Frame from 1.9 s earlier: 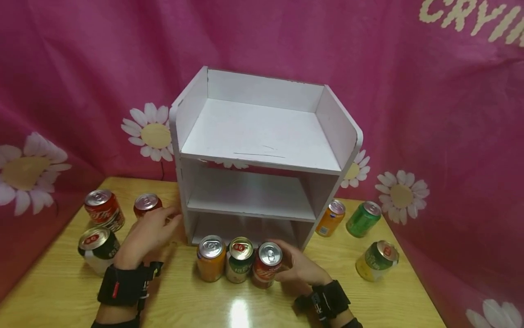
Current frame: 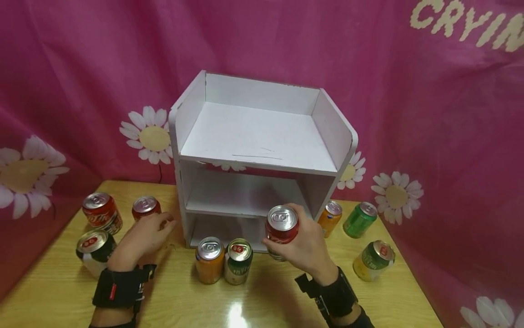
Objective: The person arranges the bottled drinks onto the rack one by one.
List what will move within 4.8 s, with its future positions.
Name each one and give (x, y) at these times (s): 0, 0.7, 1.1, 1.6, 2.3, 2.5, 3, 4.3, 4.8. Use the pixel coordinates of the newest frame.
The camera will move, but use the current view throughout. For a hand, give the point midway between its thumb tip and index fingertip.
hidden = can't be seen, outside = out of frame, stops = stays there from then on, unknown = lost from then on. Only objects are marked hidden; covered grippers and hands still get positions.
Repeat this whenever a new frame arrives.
red cola can with blue and white stripes: (281, 231) (274, 172) (269, 139) (257, 128) (247, 120) (246, 120) (234, 118) (210, 111) (211, 111)
right hand: (276, 222) (271, 161) (266, 124) (257, 112) (247, 128) (245, 129) (235, 131) (212, 124) (214, 126)

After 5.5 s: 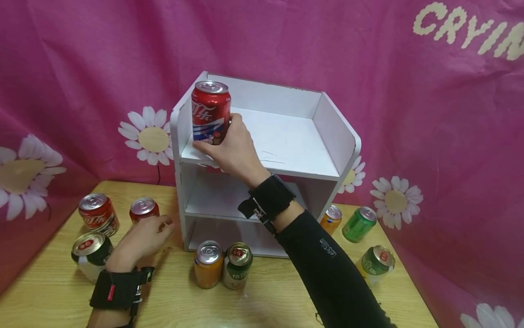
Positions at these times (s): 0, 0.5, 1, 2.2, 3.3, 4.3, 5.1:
left hand: (182, 222) (181, 222) (181, 222) (181, 223) (181, 222) (180, 217) (156, 201)
right hand: (215, 131) (213, 132) (213, 132) (211, 135) (214, 133) (255, 232) (255, 259)

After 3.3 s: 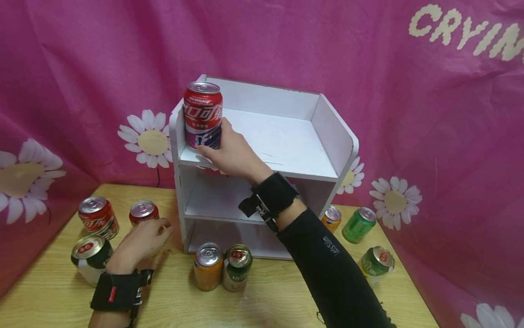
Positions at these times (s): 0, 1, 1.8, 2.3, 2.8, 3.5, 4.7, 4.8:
red cola can with yellow pattern: (145, 215) (145, 215) (147, 218) (146, 220) (141, 208) (162, 193) (262, 133) (261, 133)
left hand: (181, 224) (179, 219) (156, 204) (157, 207) (150, 192) (175, 173) (273, 112) (272, 112)
right hand: (213, 135) (254, 234) (254, 260) (257, 258) (261, 254) (265, 253) stops

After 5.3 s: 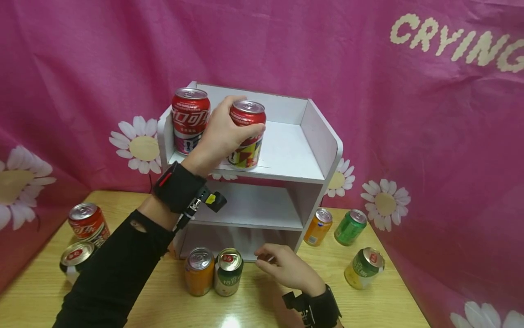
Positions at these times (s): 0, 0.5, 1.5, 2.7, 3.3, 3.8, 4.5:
left hand: (258, 113) (253, 110) (248, 131) stops

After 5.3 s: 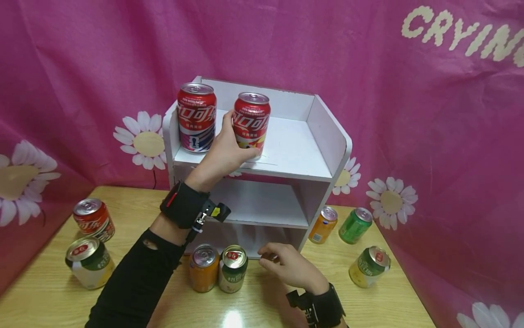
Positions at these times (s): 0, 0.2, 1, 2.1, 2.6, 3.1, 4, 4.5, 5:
dark green and white can with gold lid: (232, 269) (232, 269) (232, 269) (232, 267) (232, 267) (246, 258) (284, 228) (310, 175) (310, 150)
left hand: (253, 131) (252, 133) (207, 202) (170, 206) (173, 207) (173, 207) (170, 206) (173, 208) (175, 209)
right hand: (262, 255) (263, 255) (263, 255) (232, 256) (233, 256) (245, 248) (281, 215) (311, 159) (310, 132)

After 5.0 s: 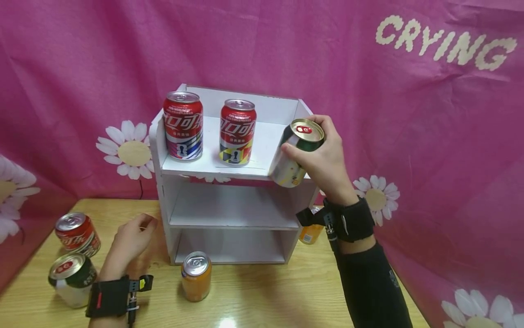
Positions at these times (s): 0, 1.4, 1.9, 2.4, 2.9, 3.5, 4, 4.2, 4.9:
dark green and white can with gold lid: (296, 152) (290, 140) stops
right hand: (295, 136) (290, 138) (293, 143) stops

